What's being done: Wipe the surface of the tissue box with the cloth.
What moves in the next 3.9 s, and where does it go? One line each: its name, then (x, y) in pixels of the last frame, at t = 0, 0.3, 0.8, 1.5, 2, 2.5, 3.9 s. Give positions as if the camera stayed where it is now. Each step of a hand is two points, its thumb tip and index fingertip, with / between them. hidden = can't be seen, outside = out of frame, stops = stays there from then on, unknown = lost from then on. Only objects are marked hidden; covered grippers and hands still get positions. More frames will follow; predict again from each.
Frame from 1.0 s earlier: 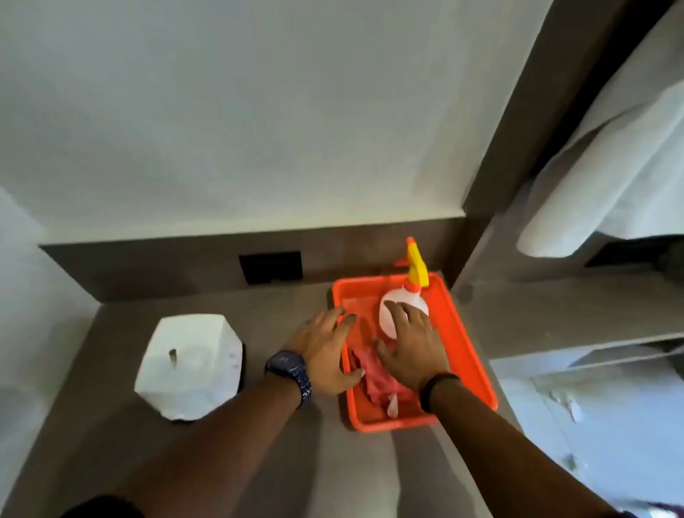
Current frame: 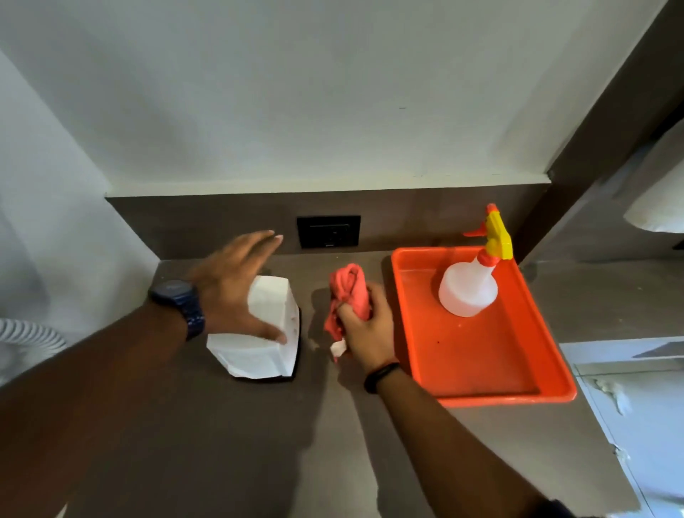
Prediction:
red cloth: (348, 296) (296, 316) (296, 307) (281, 300) (282, 296) (286, 305) (243, 287)
white tissue box: (260, 331) (254, 327) (253, 327) (250, 329) (251, 329) (253, 325) (246, 329)
left hand: (289, 337)/(278, 234) (248, 367)/(256, 265) (247, 365)/(259, 268) (248, 365)/(259, 273) (250, 365)/(260, 274) (253, 364)/(250, 261) (259, 352)/(226, 251)
right hand: (341, 311)/(344, 291) (289, 308)/(298, 299) (299, 299)/(305, 291) (289, 292)/(290, 287) (291, 286)/(292, 285) (303, 287)/(291, 289) (249, 293)/(257, 276)

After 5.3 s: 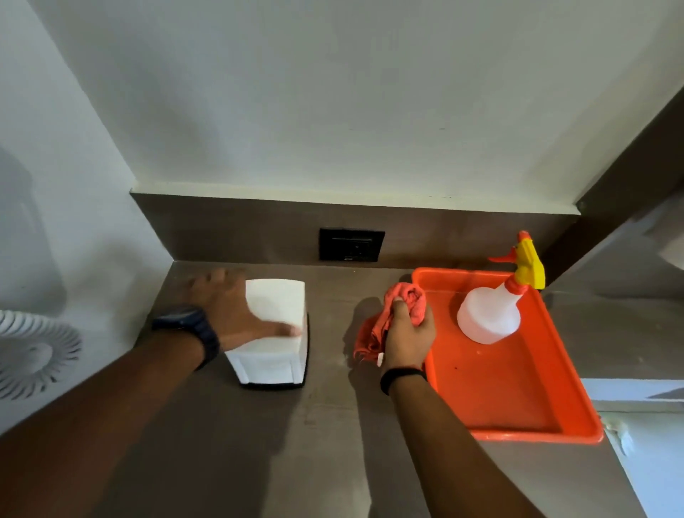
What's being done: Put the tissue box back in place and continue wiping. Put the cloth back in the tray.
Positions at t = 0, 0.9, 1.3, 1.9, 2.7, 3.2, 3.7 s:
red cloth: (391, 316) (306, 303) (308, 330) (310, 306) (313, 344) (483, 328) (470, 370)
left hand: (302, 334)/(261, 273) (282, 370)/(297, 277) (283, 372)/(295, 277) (282, 370)/(295, 274) (282, 368)/(293, 267) (398, 358)/(371, 258) (461, 416)/(444, 318)
right hand: (397, 302)/(400, 290) (304, 290)/(299, 282) (309, 313)/(300, 310) (309, 290)/(306, 285) (318, 318)/(305, 324) (488, 307)/(476, 311) (437, 359)/(445, 348)

